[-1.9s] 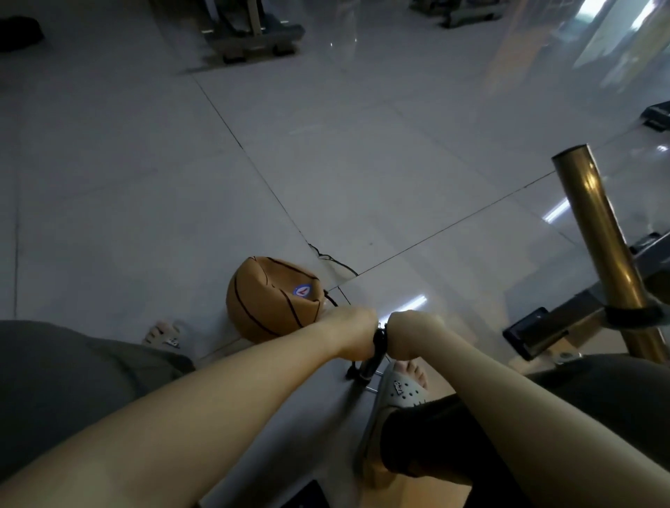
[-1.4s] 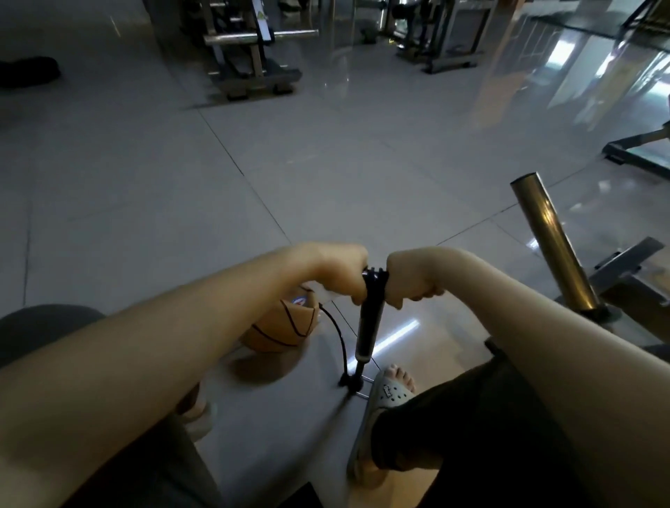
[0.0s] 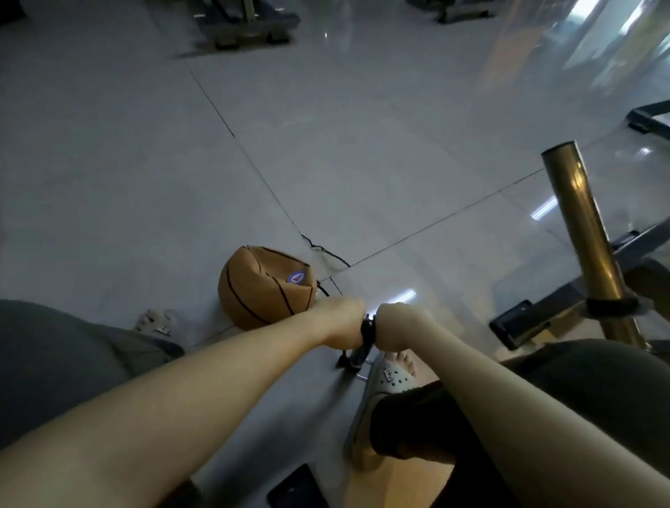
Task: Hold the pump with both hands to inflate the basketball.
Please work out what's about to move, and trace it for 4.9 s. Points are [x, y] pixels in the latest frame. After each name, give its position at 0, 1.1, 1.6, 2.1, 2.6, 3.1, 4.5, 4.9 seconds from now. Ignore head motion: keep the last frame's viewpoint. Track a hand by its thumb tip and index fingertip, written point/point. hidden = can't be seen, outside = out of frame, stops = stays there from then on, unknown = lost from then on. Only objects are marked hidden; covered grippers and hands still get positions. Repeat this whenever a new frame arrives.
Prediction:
black hand air pump: [363, 344] [367, 342] [373, 313] [367, 343] [373, 313] [364, 344] [373, 316] [366, 343]
left hand: [350, 329]/[351, 331] [354, 331]/[353, 329] [359, 281]/[357, 279] [355, 329]/[356, 326] [359, 276]/[361, 277] [352, 335]/[352, 336] [358, 287]/[360, 287] [356, 329]/[355, 327]
right hand: [390, 338]/[392, 339] [388, 333]/[389, 334] [406, 289]/[412, 286] [389, 333]/[392, 335] [410, 291]/[414, 288] [388, 338]/[389, 338] [406, 297]/[412, 295] [390, 331]/[389, 332]

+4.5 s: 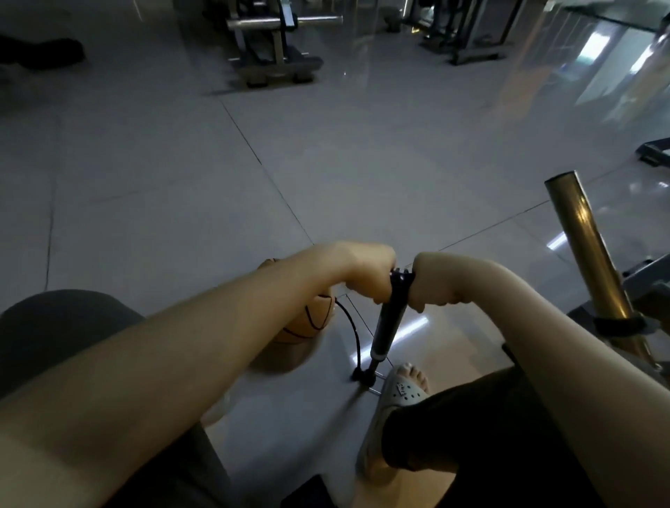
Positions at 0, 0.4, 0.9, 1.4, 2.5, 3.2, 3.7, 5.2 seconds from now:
black hand air pump: [389, 319] [381, 351] [386, 324] [381, 352] [380, 357] [380, 351] [386, 332] [381, 350]
left hand: [376, 293]/[378, 293] [372, 337]/[371, 335] [374, 301]/[372, 298] [372, 339]/[370, 338] [370, 346]/[369, 346] [373, 340]/[372, 337] [374, 311]/[372, 312] [372, 335]/[371, 334]
right hand: [420, 304]/[425, 301] [404, 341]/[403, 342] [413, 305]/[417, 307] [401, 342]/[402, 339] [403, 355]/[404, 353] [401, 346]/[403, 346] [417, 324]/[421, 324] [402, 347]/[403, 342]

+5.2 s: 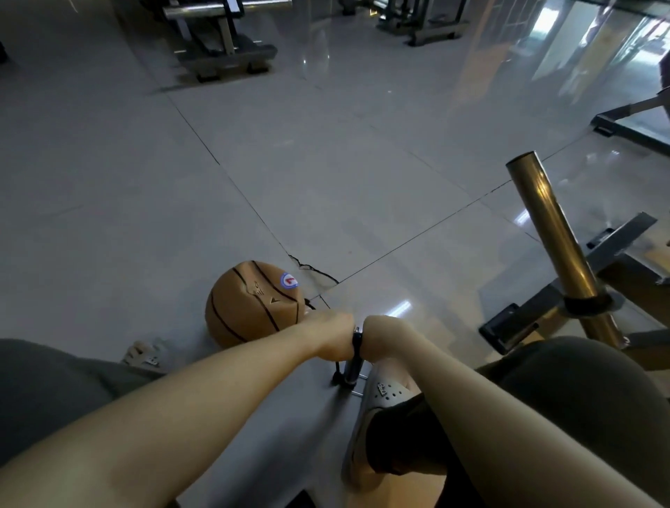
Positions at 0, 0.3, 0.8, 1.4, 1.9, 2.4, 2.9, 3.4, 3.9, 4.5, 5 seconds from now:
black hand air pump: [355, 358] [348, 369] [351, 362] [349, 355] [353, 360] [350, 343] [351, 362] [353, 333] [351, 364] [349, 352] [347, 371]
left hand: [344, 343]/[342, 343] [332, 355]/[329, 359] [338, 345]/[336, 346] [333, 335]/[327, 337] [343, 343]/[342, 343] [336, 322]/[333, 320] [341, 352]/[340, 349] [340, 307]/[339, 304] [341, 353]/[339, 351] [335, 327]/[333, 332] [332, 359]/[328, 363]
right hand: [377, 352]/[377, 347] [371, 366]/[374, 365] [378, 355]/[379, 354] [372, 347]/[378, 343] [375, 347]/[376, 345] [372, 327]/[376, 326] [366, 353]/[370, 347] [379, 313]/[382, 310] [362, 361]/[369, 355] [373, 340]/[373, 339] [365, 368]/[369, 366]

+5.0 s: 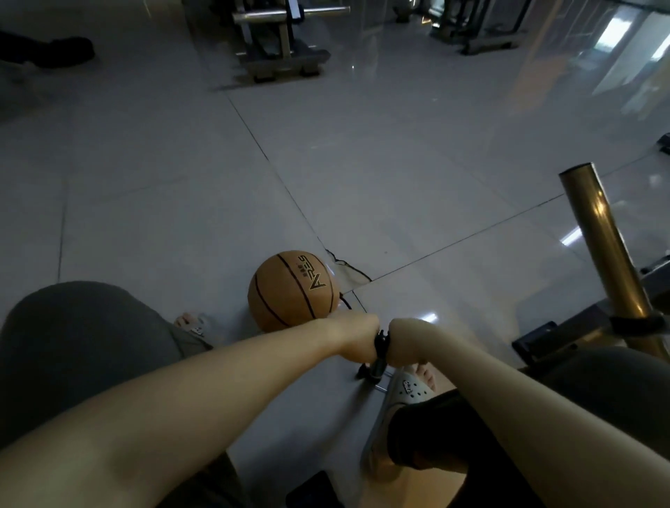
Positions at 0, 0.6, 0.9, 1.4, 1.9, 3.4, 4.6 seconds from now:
black hand air pump: [380, 356] [382, 348] [381, 353] [382, 337] [381, 349] stops
left hand: [367, 344]/[363, 346] [376, 337]/[372, 334] [371, 344]/[365, 344] [372, 315]/[366, 319] [368, 333]/[364, 336] [376, 332]/[369, 332] [372, 343]/[369, 338]
right hand: [397, 356]/[402, 354] [400, 344]/[404, 344] [395, 356]/[400, 351] [402, 329]/[405, 327] [402, 351]/[406, 348] [403, 345]/[404, 342] [396, 346]/[396, 343]

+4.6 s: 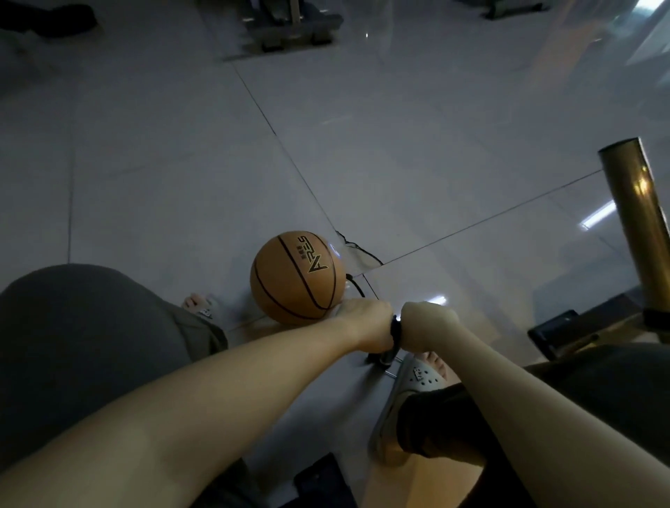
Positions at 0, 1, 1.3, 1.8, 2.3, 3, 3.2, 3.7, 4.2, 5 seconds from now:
black hand air pump: [393, 339] [389, 341] [403, 300] [391, 337] [403, 307] [392, 336] [399, 316] [390, 334] [395, 332] [405, 320]
left hand: [383, 332]/[381, 326] [378, 331]/[373, 328] [388, 262]/[386, 260] [381, 330]/[375, 328] [393, 269]/[390, 269] [378, 320]/[373, 323] [386, 288]/[383, 288] [380, 322]/[378, 318] [386, 312]/[384, 311] [394, 291]/[391, 291]
right hand: [408, 336]/[409, 333] [404, 331]/[404, 329] [427, 277]/[433, 265] [407, 327]/[408, 323] [433, 287]/[438, 280] [407, 332]/[412, 325] [422, 311]/[428, 305] [410, 332]/[409, 328] [418, 330]/[421, 324] [432, 311]/[436, 307]

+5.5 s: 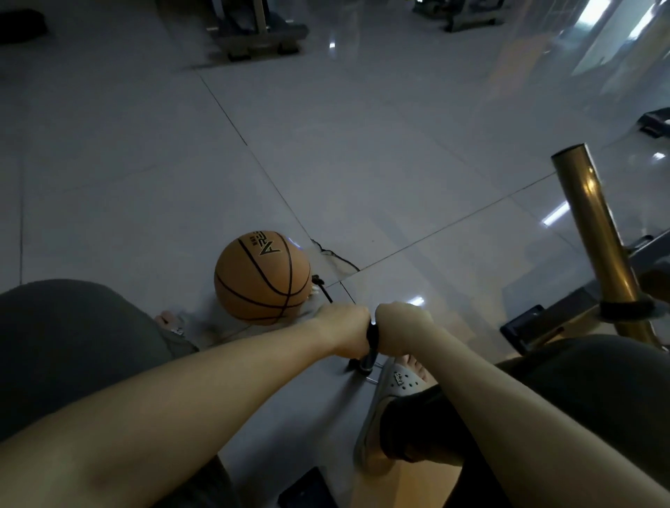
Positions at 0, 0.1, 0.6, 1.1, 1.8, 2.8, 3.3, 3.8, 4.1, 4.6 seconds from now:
black hand air pump: [372, 346] [371, 336] [370, 342] [383, 316] [369, 342] [363, 341] [367, 335] [370, 325] [371, 327] [369, 339]
left hand: [360, 334]/[357, 332] [358, 317]/[355, 319] [360, 330]/[356, 328] [369, 285]/[366, 284] [358, 327]/[355, 325] [347, 322]/[343, 324] [359, 326]/[350, 328] [353, 300]/[348, 301] [360, 303]/[355, 304] [354, 326]/[352, 327]
right hand: [385, 333]/[385, 328] [383, 314]/[393, 312] [389, 337]/[387, 335] [404, 306]/[410, 300] [385, 331]/[387, 329] [373, 326]/[377, 324] [383, 332]/[386, 330] [387, 306]/[394, 300] [390, 320]/[391, 309] [381, 327]/[384, 323]

